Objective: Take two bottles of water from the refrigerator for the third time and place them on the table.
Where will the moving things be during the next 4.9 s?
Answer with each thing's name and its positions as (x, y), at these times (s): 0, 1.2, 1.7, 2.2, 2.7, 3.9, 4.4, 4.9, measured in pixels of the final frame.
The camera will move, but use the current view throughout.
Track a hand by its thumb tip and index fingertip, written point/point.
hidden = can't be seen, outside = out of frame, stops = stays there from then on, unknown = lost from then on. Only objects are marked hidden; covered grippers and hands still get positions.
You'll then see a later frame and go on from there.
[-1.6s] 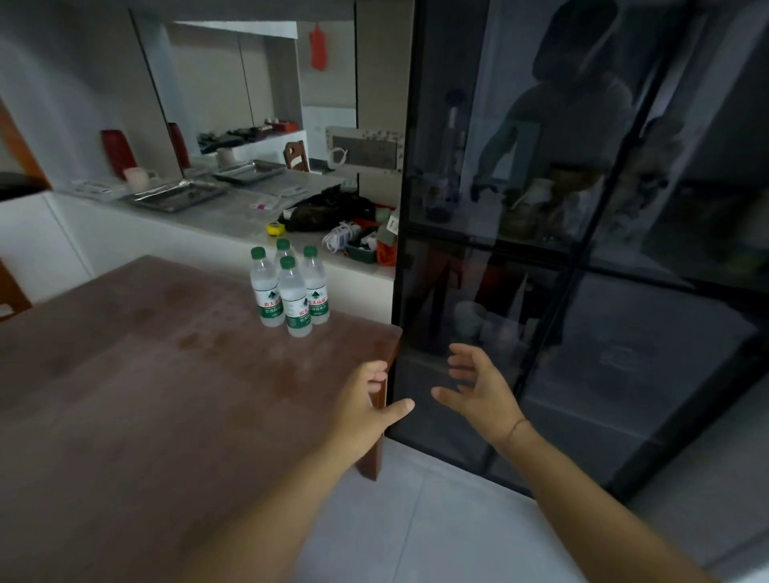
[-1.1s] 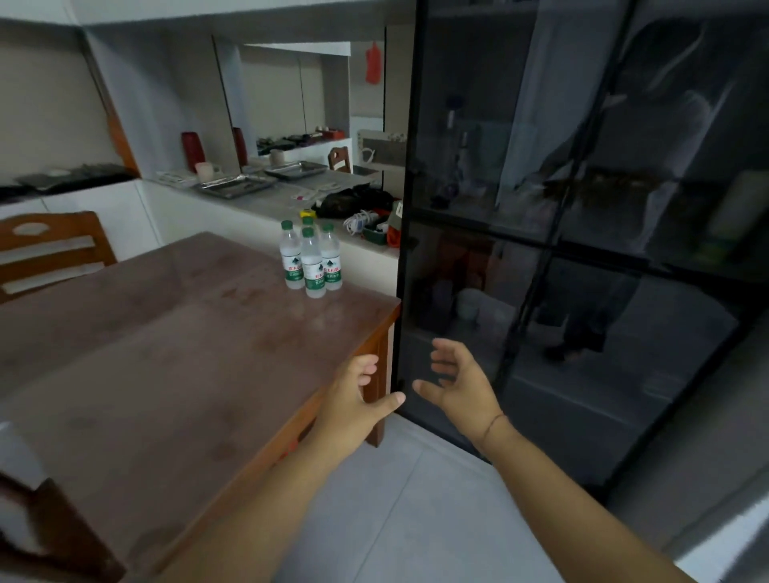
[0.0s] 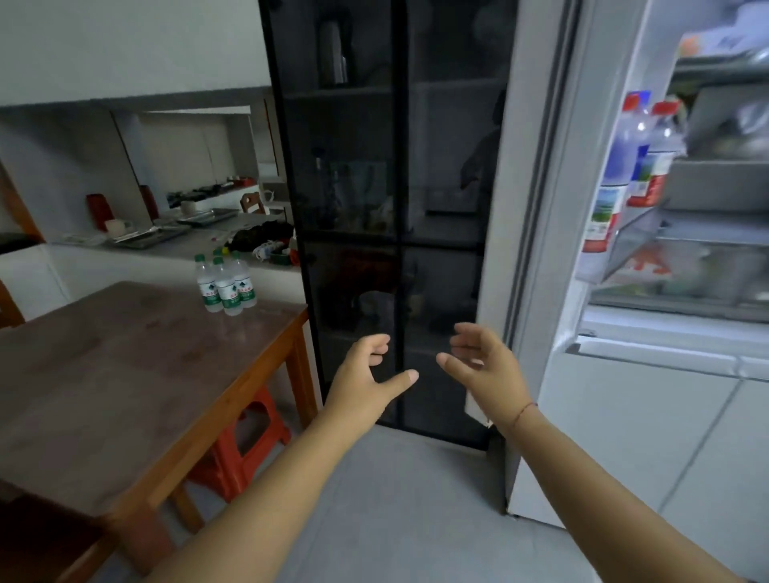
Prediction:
red-capped water bottle: (610, 180) (610, 180) (610, 180) (611, 179) (628, 178) outside (535, 361) (314, 372)
blue-capped water bottle: (639, 144) (639, 144) (639, 144) (637, 157) (620, 163) (752, 227) (556, 336) (365, 352)
left hand: (415, 370)/(390, 332) (688, 170)/(625, 127) (642, 160)/(575, 138) (642, 181)/(589, 163) (653, 182)/(613, 163) outside/(731, 204) (571, 347)/(512, 328) (342, 362)/(306, 342)
right hand: (437, 354)/(452, 324) (657, 171)/(667, 144) (634, 153)/(630, 135) (634, 152)/(619, 140) (607, 184)/(595, 162) (737, 236)/(690, 203) (542, 358)/(512, 316) (352, 371)/(342, 331)

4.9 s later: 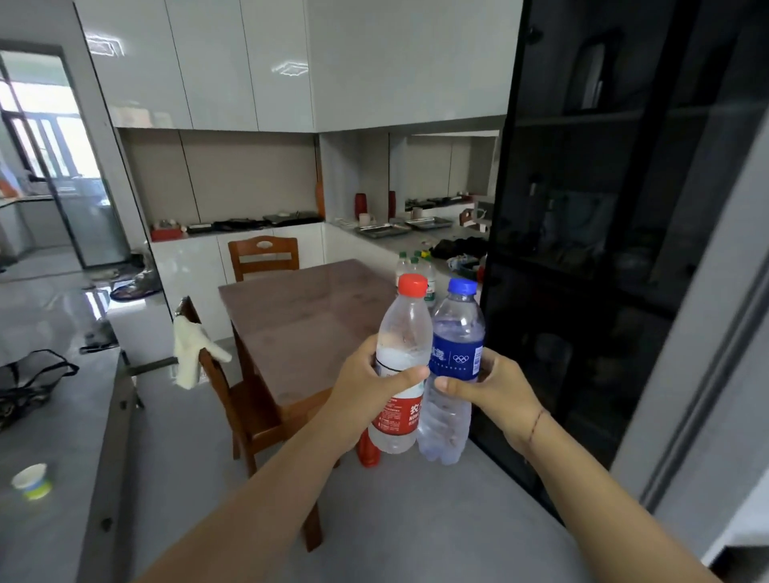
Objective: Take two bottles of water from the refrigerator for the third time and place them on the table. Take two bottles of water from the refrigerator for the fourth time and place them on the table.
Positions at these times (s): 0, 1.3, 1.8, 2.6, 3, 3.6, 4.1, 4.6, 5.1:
red-capped water bottle: (401, 365) (412, 278) (425, 281) (424, 289) stops
blue-capped water bottle: (453, 370) (433, 277) (442, 272) (442, 282) stops
left hand: (425, 368)/(405, 339) (420, 277)/(415, 266) (433, 277)/(425, 272) (433, 286)/(428, 280) (435, 286)/(423, 280) (433, 287)/(413, 282) (426, 285)/(419, 271) (416, 293)/(404, 277) (396, 336)/(381, 315)
right hand: (435, 381)/(447, 346) (424, 282)/(430, 269) (436, 275)/(441, 267) (438, 284)/(441, 273) (437, 287)/(439, 279) (439, 285)/(453, 273) (437, 282)/(460, 268) (428, 292)/(453, 278) (403, 329)/(432, 307)

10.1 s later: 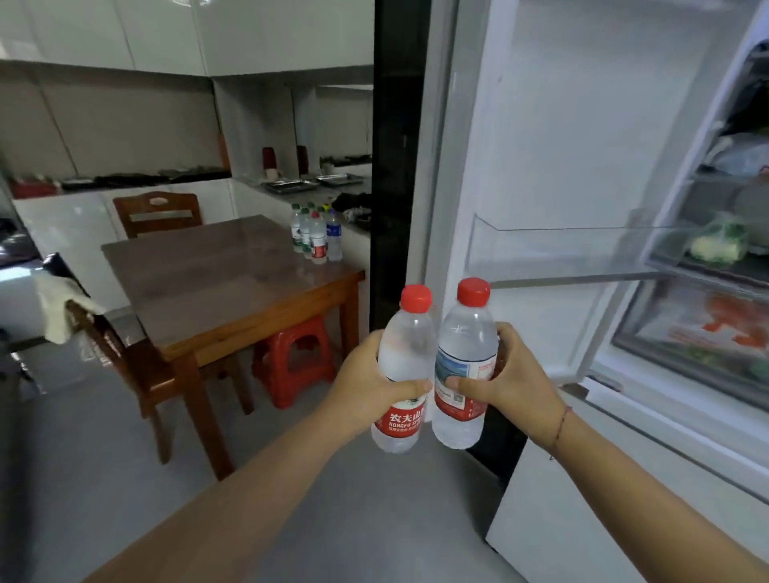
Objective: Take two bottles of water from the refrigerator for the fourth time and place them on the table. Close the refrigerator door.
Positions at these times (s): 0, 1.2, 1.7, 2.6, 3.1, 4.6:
red-capped water bottle: (404, 370) (281, 268) (285, 241) (324, 232) (327, 237) (323, 240)
red-capped water bottle with picture label: (465, 364) (320, 259) (320, 237) (344, 232) (343, 236) (337, 236)
left hand: (431, 385)/(412, 335) (293, 268)/(279, 253) (294, 241)/(286, 231) (332, 232)/(325, 222) (334, 237)/(327, 226) (343, 247)/(343, 236)
right hand: (447, 383)/(469, 333) (305, 263)/(324, 247) (310, 239)/(327, 228) (337, 234)/(345, 226) (336, 239)/(344, 230) (360, 252)/(382, 246)

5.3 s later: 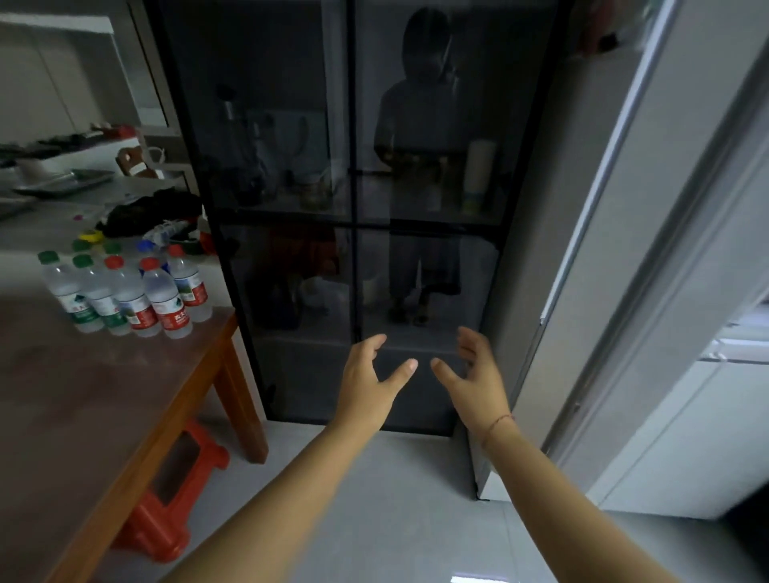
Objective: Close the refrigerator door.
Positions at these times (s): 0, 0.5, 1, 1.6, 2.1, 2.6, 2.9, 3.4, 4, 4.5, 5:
left refrigerator door: (667, 240) (719, 250) outside outside outside (733, 157) (734, 152) (728, 151) (741, 127) stops
left hand: (412, 358)/(387, 331) (427, 375)/(406, 341) (628, 377)/(595, 338) outside outside (737, 266)/(760, 206) (733, 260)/(755, 202) (727, 259)/(749, 199) outside/(765, 255) outside outside
right hand: (432, 358)/(456, 325) (500, 376)/(564, 346) (735, 424)/(762, 425) outside outside outside outside outside outside outside outside

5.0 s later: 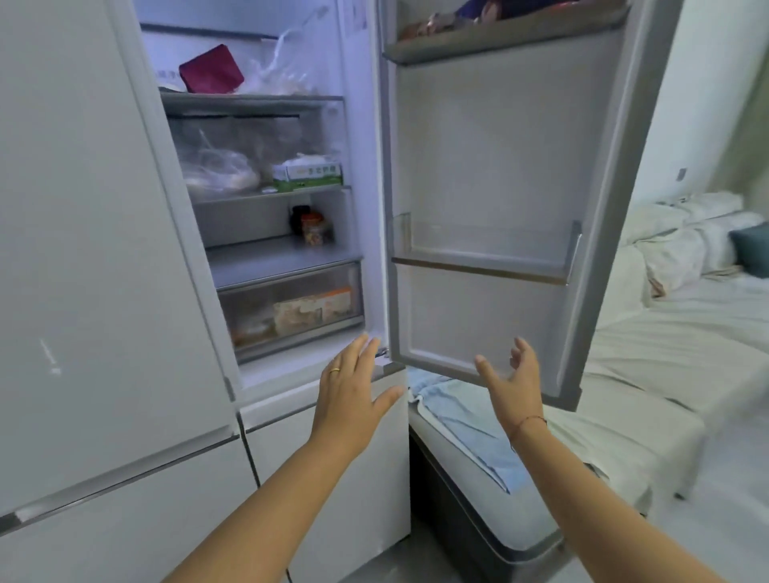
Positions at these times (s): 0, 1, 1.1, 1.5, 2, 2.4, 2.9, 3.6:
right refrigerator door: (511, 192) (506, 180) (507, 185) (488, 218) (357, 223) (317, 207) (315, 196) (311, 205)
left hand: (400, 379)/(374, 330) (566, 259)/(542, 236) (557, 262)/(529, 237) (452, 303)/(418, 247) (329, 321)/(287, 265) (248, 289)/(199, 243) (209, 271)/(186, 223) (205, 291)/(187, 235)
right hand: (477, 353)/(515, 335) (588, 295)/(601, 281) (583, 304)/(600, 289) (501, 357)/(534, 336) (323, 376)/(371, 324) (243, 347)/(303, 296) (247, 305)/(283, 265) (242, 317)/(282, 268)

